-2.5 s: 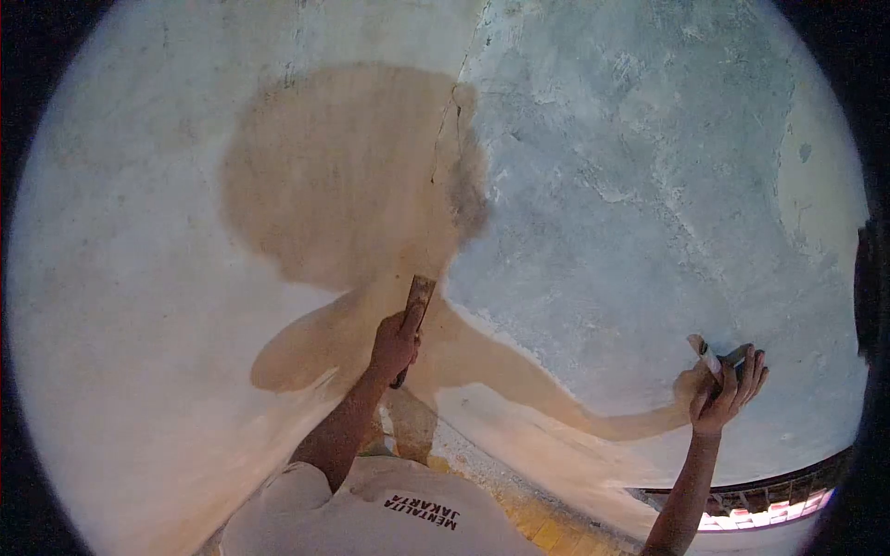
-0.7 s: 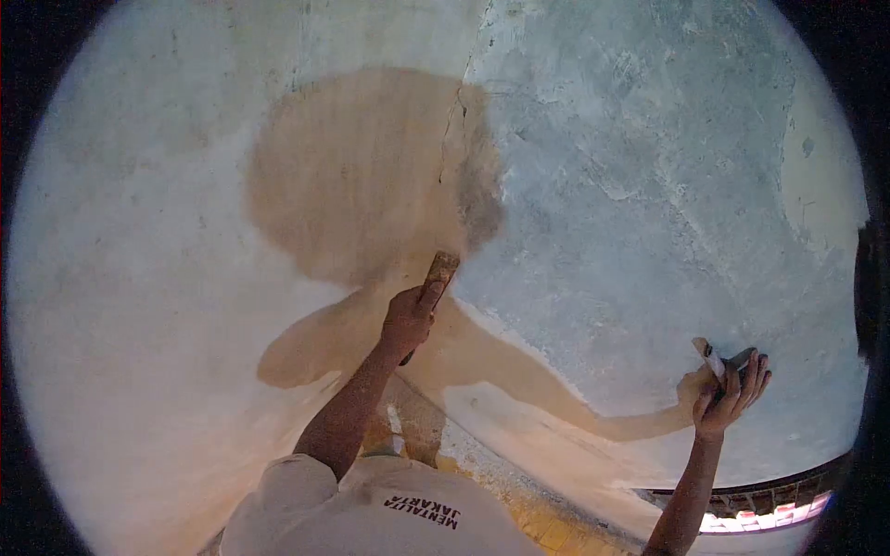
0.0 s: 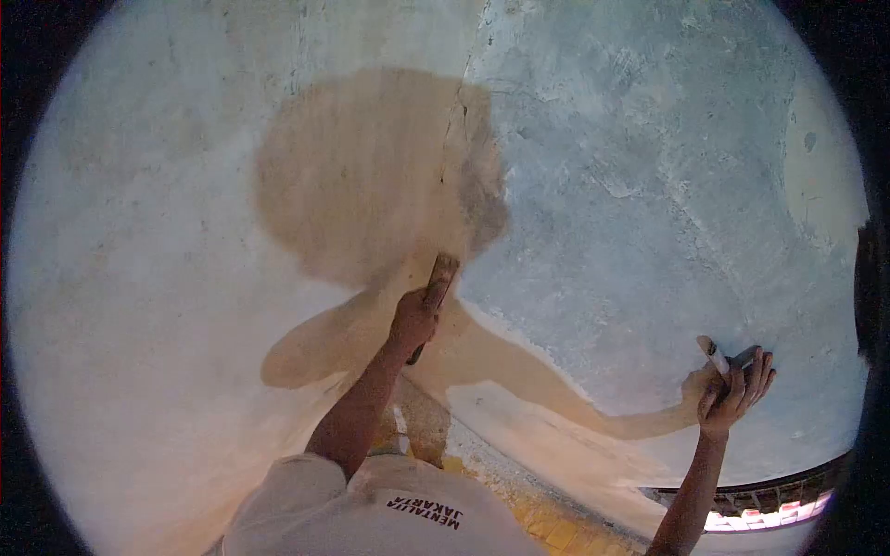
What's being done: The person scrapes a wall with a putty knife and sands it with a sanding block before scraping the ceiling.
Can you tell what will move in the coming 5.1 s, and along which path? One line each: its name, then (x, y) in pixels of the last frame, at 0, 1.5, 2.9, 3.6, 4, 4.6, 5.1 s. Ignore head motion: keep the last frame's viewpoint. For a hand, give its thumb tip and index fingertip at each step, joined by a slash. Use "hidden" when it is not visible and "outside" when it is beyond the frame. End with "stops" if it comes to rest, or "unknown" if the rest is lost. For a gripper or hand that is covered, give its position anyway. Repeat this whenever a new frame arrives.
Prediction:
narrow metal putty knife: (437, 289) (432, 295) (439, 282) (420, 322) (412, 330) (438, 305) (424, 306)
scraper with pale wooden handle: (725, 366) (726, 366) (705, 406) (541, 511) (488, 529) outside (466, 527)
left hand: (437, 290)/(432, 317) (437, 293)/(430, 316) (438, 284)/(431, 312) (431, 310)/(425, 340) (422, 319)/(416, 345) (441, 301)/(437, 324) (429, 300)/(427, 322)
right hand: (720, 384)/(740, 362) (719, 383)/(740, 360) (686, 420)/(706, 401) (509, 535)/(513, 538) (484, 530)/(490, 532) outside (466, 527)/(466, 531)

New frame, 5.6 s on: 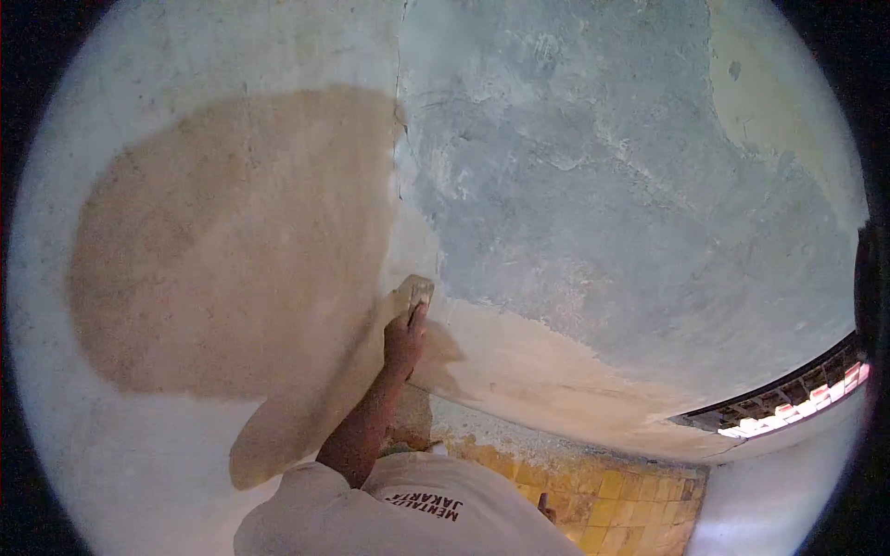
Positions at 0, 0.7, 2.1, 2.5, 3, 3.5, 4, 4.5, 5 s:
narrow metal putty knife: (419, 311) (424, 307) (417, 321) (418, 325) (418, 320) (427, 300) (425, 368) (438, 333) (436, 338)
scraper with pale wooden handle: (542, 505) (546, 476) (539, 472) (541, 475) (542, 475) (541, 469) (542, 474) (551, 483) (546, 476)
left hand: (420, 308)/(424, 325) (429, 308)/(425, 328) (423, 314)/(421, 337) (428, 318)/(420, 333) (424, 317)/(421, 335) (428, 302)/(424, 322) (429, 364)/(428, 382) (441, 332)/(438, 342) (439, 339)/(432, 354)
right hand: (539, 502)/(537, 505) (542, 470)/(546, 477) (537, 469)/(542, 472) (536, 470)/(542, 474) (538, 473)/(541, 479) (538, 468)/(543, 471) (538, 473)/(543, 476) (548, 482)/(552, 484) (544, 475)/(547, 480)

